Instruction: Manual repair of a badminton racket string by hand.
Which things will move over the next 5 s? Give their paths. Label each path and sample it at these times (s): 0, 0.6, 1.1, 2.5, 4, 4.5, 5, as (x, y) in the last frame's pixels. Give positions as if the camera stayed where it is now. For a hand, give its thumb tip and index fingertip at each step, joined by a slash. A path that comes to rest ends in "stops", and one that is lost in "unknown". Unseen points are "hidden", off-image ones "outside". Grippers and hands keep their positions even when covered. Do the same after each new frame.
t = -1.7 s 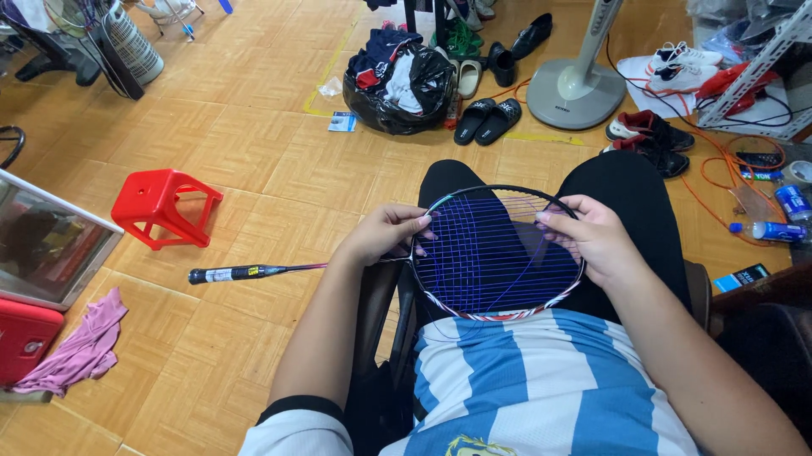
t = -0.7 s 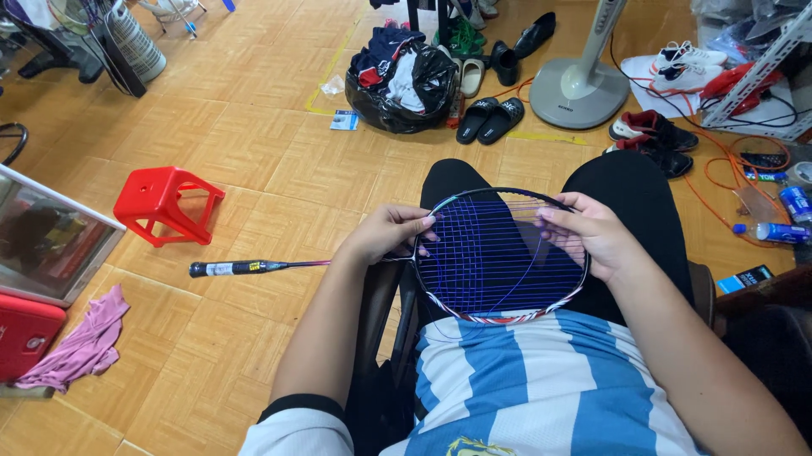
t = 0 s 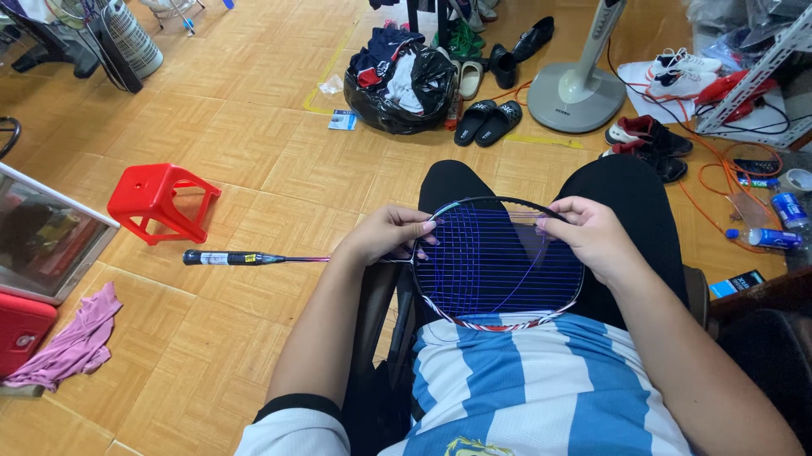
badminton racket: (475, 263) (474, 264) (475, 265) (477, 265) (494, 264) stops
right hand: (541, 223)/(540, 212) (541, 219)/(540, 207) (541, 216)/(541, 207) (538, 196)/(527, 202) (505, 213)/(491, 214) stops

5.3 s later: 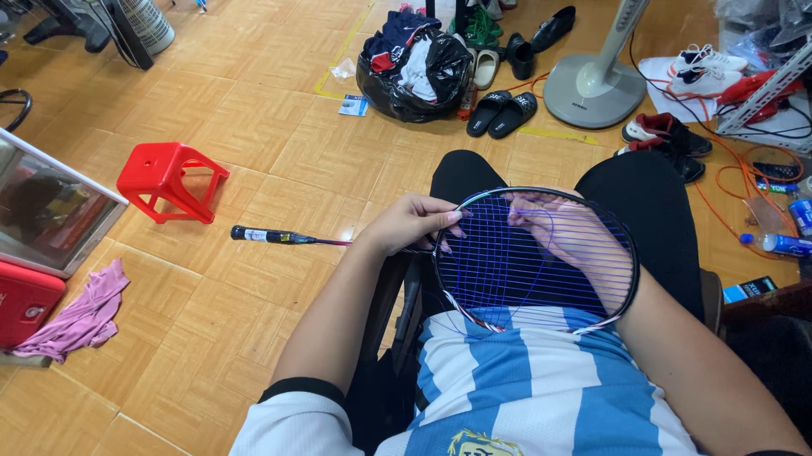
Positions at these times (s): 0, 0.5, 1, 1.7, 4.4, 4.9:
badminton racket: (507, 258) (509, 261) (517, 265) (540, 260) (480, 211) (482, 211)
blue racket string: (548, 248) (551, 250) (561, 248) (607, 179) hidden (511, 254)
left hand: (457, 215)/(466, 215) (458, 217)/(469, 219) (467, 221)/(477, 221) (472, 231)/(477, 220) (446, 249)/(457, 248) (448, 248)/(454, 247)
right hand: (522, 204)/(511, 195) (522, 202)/(525, 179) (549, 200)/(532, 185) (683, 143)/(689, 150) unknown

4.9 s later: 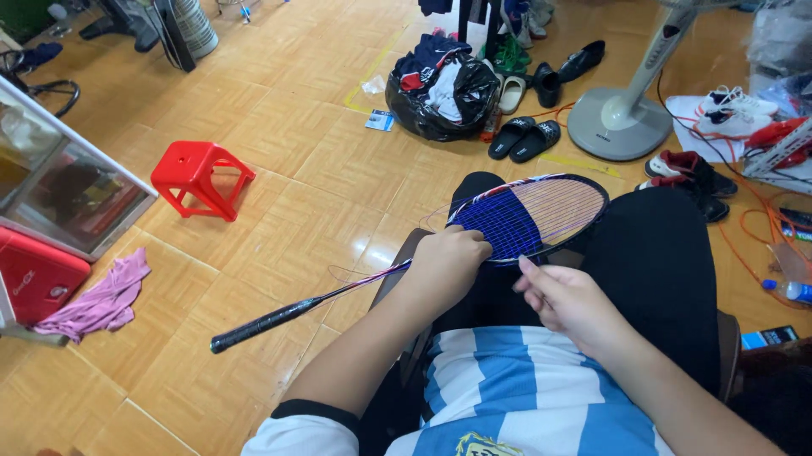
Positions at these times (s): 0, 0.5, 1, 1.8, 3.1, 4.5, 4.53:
badminton racket: (510, 228) (501, 223) (496, 221) (508, 210) (492, 186) (484, 188) (484, 186)
blue racket string: (535, 272) (541, 285) (532, 274) (542, 269) (547, 292) (590, 279) (590, 284)
left hand: (473, 261)/(480, 260) (472, 262)/(475, 261) (476, 273)/(476, 260) (533, 262)/(529, 302) (517, 244)/(518, 250) (507, 235)/(508, 243) (507, 235)/(508, 243)
right hand: (528, 261)/(520, 291) (528, 260)/(572, 246) (531, 255)/(529, 268) (548, 252)/(547, 277) (563, 246)/(555, 243) (622, 236)/(621, 239) (624, 236)/(625, 239)

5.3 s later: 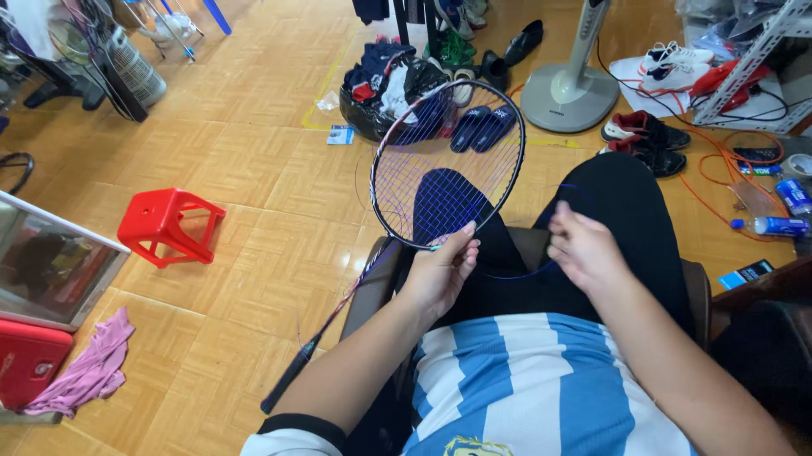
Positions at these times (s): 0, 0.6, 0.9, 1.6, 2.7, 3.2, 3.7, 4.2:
badminton racket: (436, 184) (430, 175) (435, 173) (432, 174) (435, 170) (437, 167) (437, 170) (445, 168)
blue racket string: (527, 272) (577, 214) (508, 239) (549, 249) (506, 256) (525, 264) (539, 261) (528, 261)
right hand: (560, 208)/(551, 225) (583, 247)/(503, 288) (495, 232)/(489, 229) (577, 204)/(582, 205) (510, 226)/(504, 222) (521, 218)/(516, 220) (577, 200)/(575, 200) (529, 224)/(530, 219)

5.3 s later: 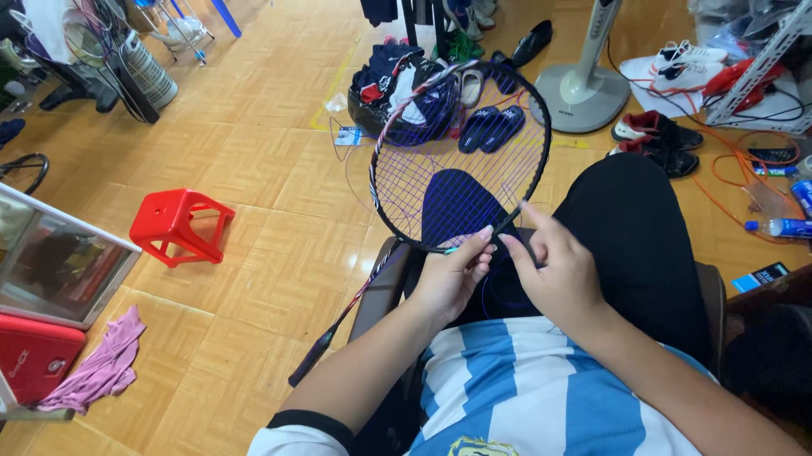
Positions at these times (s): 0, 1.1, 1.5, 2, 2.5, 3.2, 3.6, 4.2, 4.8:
badminton racket: (448, 175) (434, 178) (453, 186) (476, 202) (492, 224) (470, 206) (477, 210) (481, 211) (501, 214)
blue racket string: (501, 281) (582, 276) (611, 260) (597, 269) (607, 270) (546, 282) (562, 278) (554, 292) (562, 299)
left hand: (483, 231)/(486, 238) (467, 222)/(466, 231) (476, 231)/(478, 241) (489, 249)/(489, 262) (505, 274)/(505, 288) (491, 260)/(492, 273) (497, 258)/(498, 272) (496, 257)/(518, 259) (519, 269)/(536, 264)
right hand: (506, 242)/(530, 199) (634, 206)/(644, 203) (502, 241)/(496, 243) (672, 195)/(676, 205) (741, 193)/(757, 200) (562, 250)/(552, 266) (597, 224)/(588, 245) (555, 248)/(550, 267) (547, 260)/(543, 268)

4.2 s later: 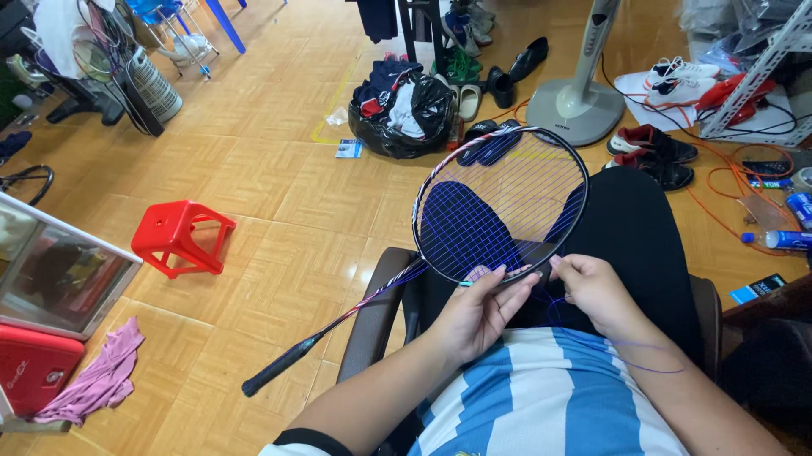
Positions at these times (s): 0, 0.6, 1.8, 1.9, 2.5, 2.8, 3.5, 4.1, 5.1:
badminton racket: (482, 220) (503, 223) (502, 231) (499, 235) (466, 238) (448, 215) (446, 207) (457, 211) (460, 211)
blue racket string: (556, 301) (564, 309) (519, 329) (526, 328) (518, 296) (510, 285) (517, 293) (517, 297) (510, 298)
left hand: (498, 266)/(520, 269) (520, 279)/(537, 273) (514, 281)/(527, 290) (512, 279)/(521, 290) (484, 270)/(487, 289) (474, 256)/(478, 273) (473, 254)/(480, 267) (474, 255)/(480, 272) (476, 256)/(481, 274)
right hand: (557, 258)/(551, 276) (548, 270)/(544, 277) (576, 243)/(558, 260) (572, 244)/(555, 262) (535, 250)/(531, 255) (541, 266)/(531, 241) (526, 261)/(520, 246) (520, 258)/(518, 262) (520, 259)/(523, 269)

